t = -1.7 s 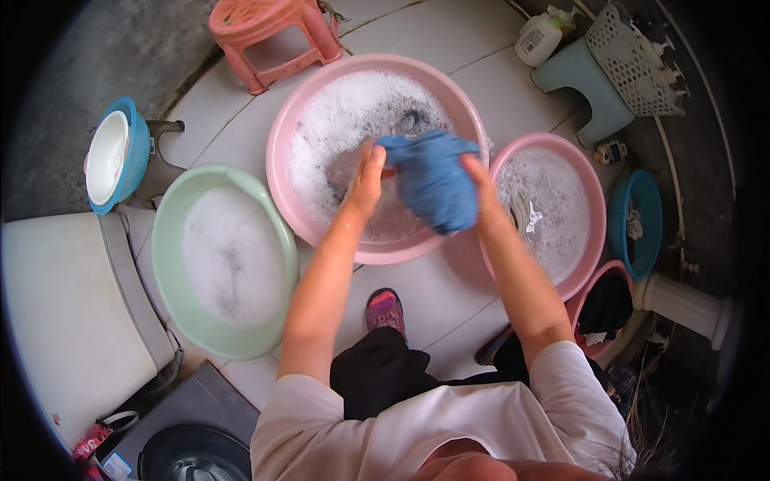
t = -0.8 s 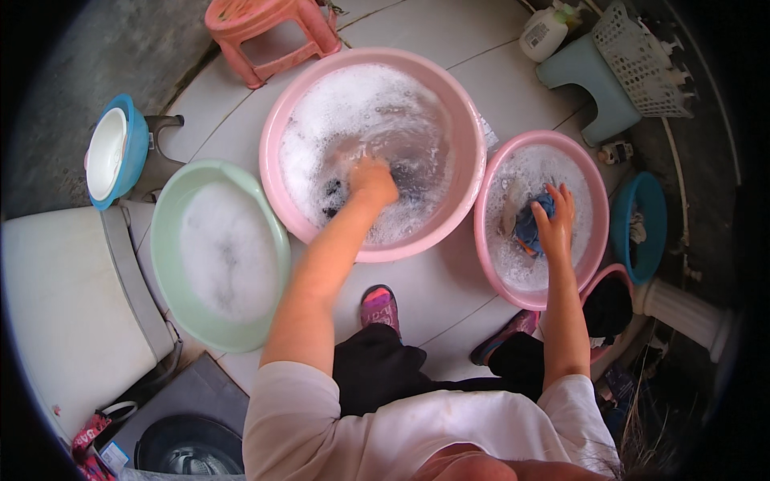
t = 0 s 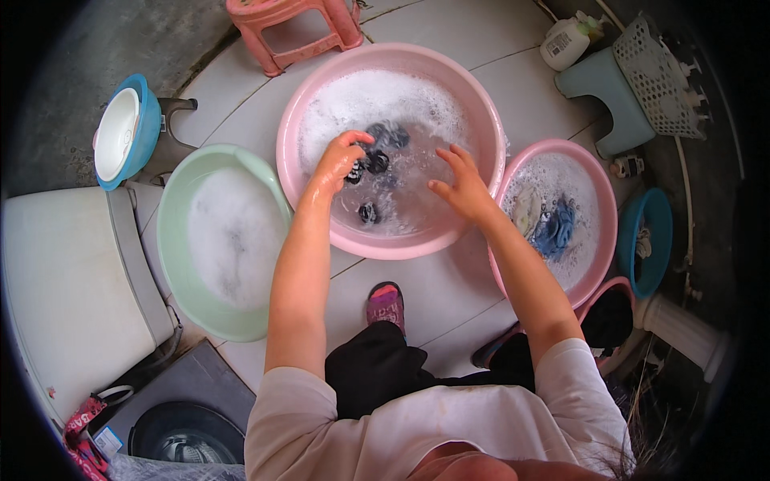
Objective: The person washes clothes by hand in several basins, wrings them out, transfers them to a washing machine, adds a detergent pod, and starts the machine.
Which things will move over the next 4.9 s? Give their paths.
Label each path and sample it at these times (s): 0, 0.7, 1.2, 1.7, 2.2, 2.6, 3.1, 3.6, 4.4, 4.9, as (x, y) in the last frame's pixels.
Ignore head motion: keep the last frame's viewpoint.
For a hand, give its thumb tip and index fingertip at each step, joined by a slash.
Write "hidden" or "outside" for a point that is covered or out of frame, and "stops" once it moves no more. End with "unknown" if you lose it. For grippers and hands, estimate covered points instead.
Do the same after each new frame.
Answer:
blue and orange garment: (555, 228) (555, 228) (555, 228) (555, 228) (534, 245) (509, 262) (526, 233) (540, 228) (520, 221) (551, 216)
small dark socks: (371, 159) (399, 211) (395, 182) (451, 188) (537, 212) (534, 203) (530, 192) (535, 216) (521, 222) (512, 226)
left hand: (367, 154)/(375, 144) (392, 187)/(391, 194) (370, 147)/(401, 154) (422, 147)/(441, 152) (530, 232)/(530, 205) (506, 225)/(493, 218) (526, 197)/(518, 182) (521, 220)/(518, 193) (512, 202)/(507, 177) (505, 193)/(508, 195)
right hand: (433, 184)/(440, 154) (403, 210)/(404, 196) (386, 173)/(397, 158) (447, 145)/(440, 147) (525, 248)/(541, 218) (515, 254)/(513, 244) (534, 205)/(534, 196) (534, 247)/(555, 209) (524, 218)/(518, 218) (553, 240)/(556, 215)

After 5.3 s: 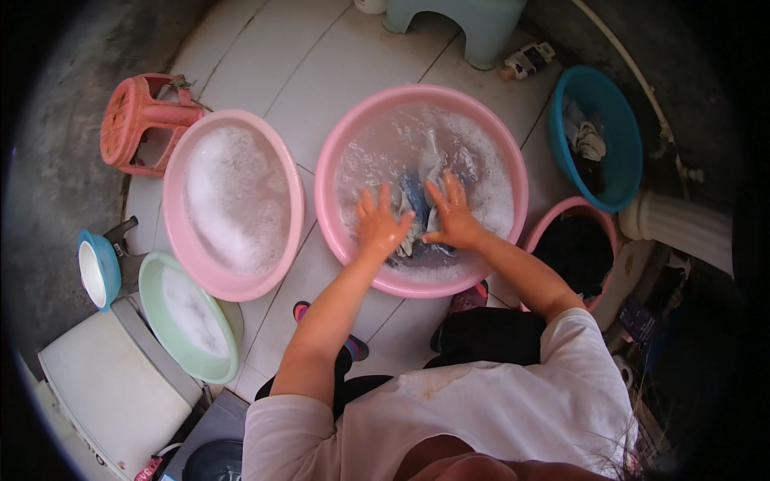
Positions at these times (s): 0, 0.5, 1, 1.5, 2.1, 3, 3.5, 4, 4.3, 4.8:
blue and orange garment: (416, 198) (423, 198) (430, 198) (417, 253) stops
small dark socks: (377, 220) (380, 227) (383, 234) (383, 234) (383, 234) (383, 234) (383, 234) (383, 234) (473, 239) (468, 237)
pale green cloth: (407, 238) (389, 206) (374, 177) (356, 186) (390, 182) (393, 179) (360, 148) (295, 146) (316, 153) (307, 163)
light grey cloth: (432, 159) (419, 180) (406, 202) (476, 139) (448, 154) (431, 177) (426, 170) (347, 167) (363, 180) (354, 183)
left hand: (406, 211)/(384, 191) (417, 220)/(403, 193) (379, 180)/(370, 168) (430, 206)/(403, 144) (385, 214)/(380, 193) (363, 167)/(370, 158) (385, 212)/(372, 158) (315, 186)/(300, 144) (317, 185)/(320, 151) (307, 197)/(322, 158)
right hand: (427, 238)/(430, 182) (438, 230)/(436, 220) (430, 174)/(430, 164) (561, 67)/(506, 75) (465, 127)/(451, 122) (421, 175)/(408, 148) (424, 131)/(401, 125) (440, 260)/(412, 238) (463, 232)/(460, 225) (413, 251)/(408, 232)

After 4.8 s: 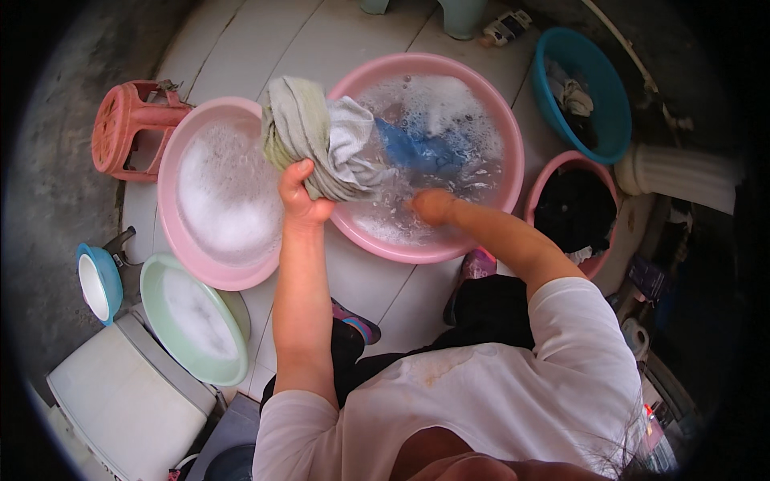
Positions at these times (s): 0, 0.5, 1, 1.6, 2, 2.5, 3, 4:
blue and orange garment: (419, 148) (419, 148) (419, 148) (421, 151) (379, 169) (343, 177) (361, 178) (358, 166)
small dark socks: (469, 200) (463, 197) (457, 193) (462, 183) hidden hidden hidden hidden
pale green cloth: (301, 135) (352, 152) (338, 147) (348, 160) (350, 125) (351, 119) (352, 110) (314, 106)
light grey cloth: (349, 144) (405, 175) (376, 159) (382, 167) hidden hidden hidden hidden
left hand: (303, 162)/(315, 127) (354, 194)/(357, 145) (349, 163)/(343, 136) (360, 162)/(361, 151) (326, 145)/(379, 135) (336, 136)/(358, 111) (388, 156)/(388, 118) (336, 147)/(357, 121)
right hand: (415, 222)/(408, 205) (379, 154)/(366, 139) (423, 176)/(411, 125) (440, 144)/(436, 134) (418, 169)/(414, 140) (407, 197)/(392, 134) (409, 171)/(399, 113) (416, 145)/(388, 162)

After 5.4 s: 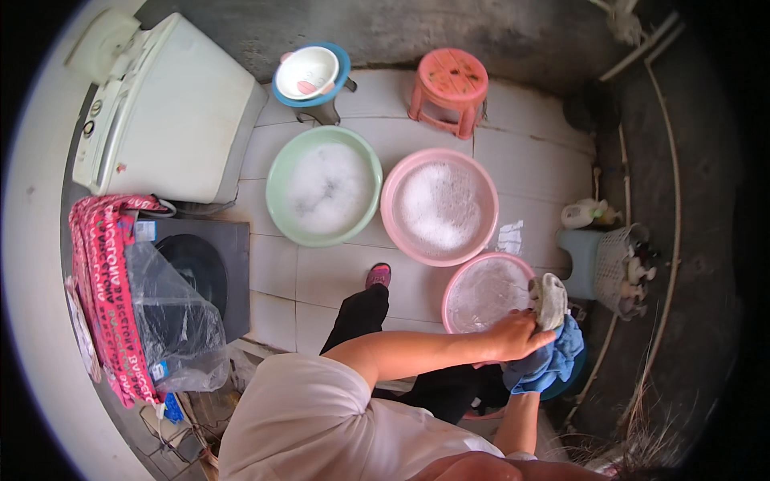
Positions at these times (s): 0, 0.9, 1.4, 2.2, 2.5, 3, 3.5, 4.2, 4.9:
blue and orange garment: (544, 358) (215, 80) (180, 38) (142, 33) (143, 50) (151, 66) hidden hidden hidden
pale green cloth: (549, 301) (212, 61) (155, 43) hidden hidden hidden hidden hidden hidden
left hand: (548, 335)/(544, 321) (221, 89)/(244, 103) (140, 51)/(161, 44) (134, 75)/(133, 75) (160, 74)/(161, 63) (163, 84)/(165, 69) (193, 113)/(195, 97) (226, 134)/(233, 132) (300, 220)/(300, 219)
right hand: (526, 330)/(540, 315) (177, 80)/(189, 41) (152, 59)/(171, 41) (141, 14)/(143, 16) (139, 36)/(144, 34) (188, 52)/(195, 52) (295, 224)/(311, 220) (288, 405)/(292, 405) (326, 454)/(329, 451)

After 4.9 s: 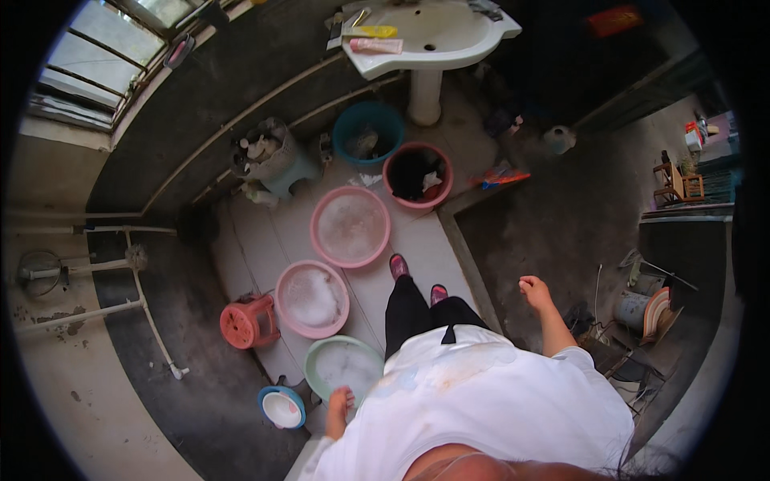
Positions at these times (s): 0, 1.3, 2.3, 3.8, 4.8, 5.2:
small pink laundry basin: (417, 174) (417, 174) (428, 192) (450, 473) outside outside
left hand: (341, 382)/(344, 381) (382, 213)/(379, 213) (372, 198)/(377, 196) (521, 454)/(508, 460) outside outside
right hand: (518, 285)/(518, 282) (457, 220)/(460, 220) (468, 203)/(469, 199) (378, 468)/(378, 470) (251, 459)/(249, 458) (256, 470)/(255, 467)

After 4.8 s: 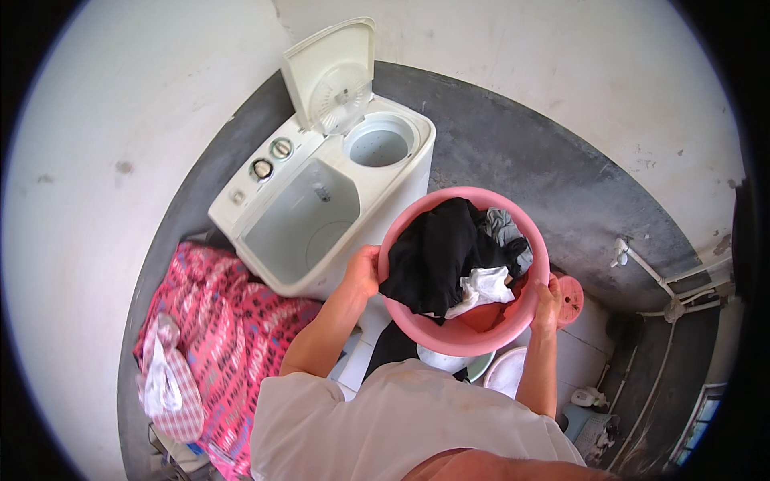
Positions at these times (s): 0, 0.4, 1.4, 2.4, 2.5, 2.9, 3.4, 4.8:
small pink laundry basin: (463, 271) (438, 219) (446, 225) stops
large black garment: (433, 255) (433, 255) (368, 111) (381, 135) stops
black and white garment: (481, 287) (481, 287) (481, 287) (452, 268) (446, 265) (378, 169) (367, 136) (374, 136)
grey garment: (507, 234) (507, 234) (507, 234) (507, 234) (507, 234) (507, 234) (507, 234) (444, 188)
left hand: (381, 254)/(391, 253) (368, 209)/(374, 211) (340, 50)/(339, 41) (439, 227)/(442, 200) (434, 221)/(432, 203) (351, 128)/(343, 114) (350, 105)/(344, 98) (415, 149)/(414, 139)
right hand: (538, 281)/(539, 275) (510, 231)/(511, 228) stops

